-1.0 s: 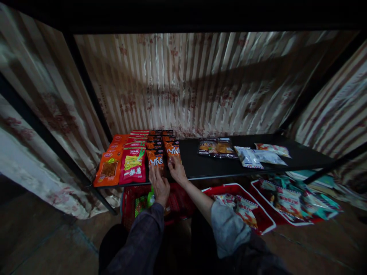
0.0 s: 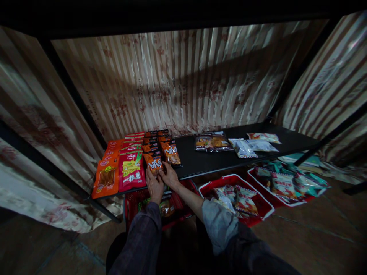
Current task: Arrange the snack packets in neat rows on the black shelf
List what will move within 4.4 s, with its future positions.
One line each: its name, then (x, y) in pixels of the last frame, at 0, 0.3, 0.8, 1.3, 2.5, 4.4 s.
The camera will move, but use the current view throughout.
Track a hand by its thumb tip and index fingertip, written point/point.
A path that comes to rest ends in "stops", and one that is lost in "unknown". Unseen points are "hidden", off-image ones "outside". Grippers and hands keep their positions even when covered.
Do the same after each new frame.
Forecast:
right hand: (160, 170)/(162, 162) (160, 172)/(160, 162) (162, 174)/(161, 163) (167, 160)/(176, 148) (162, 173)/(163, 162) (158, 170)/(160, 159)

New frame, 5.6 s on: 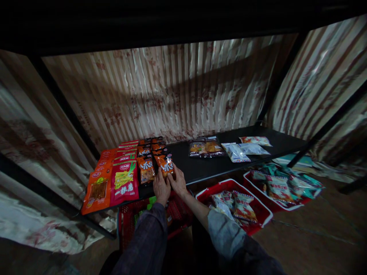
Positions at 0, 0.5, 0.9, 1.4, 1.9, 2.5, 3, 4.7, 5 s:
left hand: (167, 176)/(160, 168) (169, 177)/(161, 167) (169, 170)/(158, 163) (169, 166)/(159, 161) (168, 165)/(157, 161) (167, 164)/(157, 160) (166, 164)/(156, 159) (152, 138)/(155, 142) (153, 138)/(158, 141)
right hand: (170, 174)/(172, 164) (170, 163)/(173, 157) (169, 161)/(171, 156) (169, 162)/(170, 157) (168, 161)/(169, 157) (168, 160)/(169, 157) (168, 161)/(169, 156) (173, 144)/(166, 145) (173, 143)/(165, 144)

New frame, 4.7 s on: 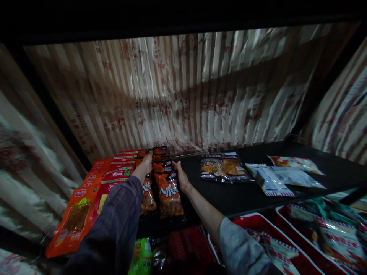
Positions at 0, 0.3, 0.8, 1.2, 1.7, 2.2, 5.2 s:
orange and black snack packet: (147, 195) (147, 195) (147, 195) (147, 195) (136, 200) (134, 194) (138, 188)
left hand: (152, 151)/(157, 156) (154, 151)/(160, 155) (154, 151)/(160, 156) (158, 153)/(159, 156) (135, 208)/(131, 194) (141, 199)/(129, 191) (141, 176)/(136, 174)
right hand: (180, 162)/(169, 161) (178, 160)/(169, 160) (178, 160)/(169, 160) (190, 172)/(183, 169) (152, 229)/(153, 206) (139, 193)/(145, 179) (143, 187)/(150, 177)

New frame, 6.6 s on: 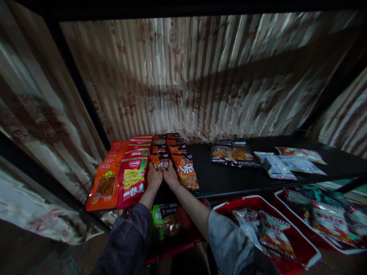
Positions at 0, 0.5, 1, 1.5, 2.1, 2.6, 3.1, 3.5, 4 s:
left hand: (158, 168)/(152, 162) (158, 168)/(151, 164) (160, 169)/(151, 162) (161, 178)/(158, 168) (167, 177)/(161, 166) (166, 177)/(162, 165) stops
right hand: (162, 166)/(167, 158) (163, 168)/(169, 158) (163, 167)/(169, 158) (164, 166)/(168, 156) (169, 154)/(165, 143) (163, 141)/(159, 136) unknown

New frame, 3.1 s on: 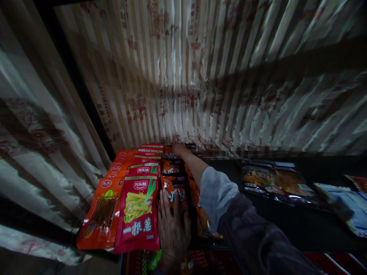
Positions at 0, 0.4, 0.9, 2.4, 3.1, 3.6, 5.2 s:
orange and black snack packet: (174, 196) (174, 196) (174, 196) (173, 203) (171, 202) (171, 203) (171, 190)
left hand: (179, 212)/(177, 193) (180, 212)/(177, 193) (181, 212)/(178, 194) (172, 231)/(165, 209) (168, 234)/(166, 213) (162, 239)/(163, 212) (170, 191)/(164, 184)

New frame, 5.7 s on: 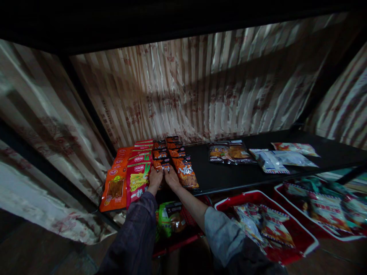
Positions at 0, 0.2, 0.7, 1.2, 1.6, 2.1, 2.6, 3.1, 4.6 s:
left hand: (160, 169)/(155, 166) (160, 169)/(155, 165) (160, 169)/(156, 166) (158, 177)/(155, 172) (158, 180)/(155, 174) (159, 182)/(157, 174) (139, 197)/(132, 188) (138, 197)/(132, 188) (146, 193)/(140, 182)

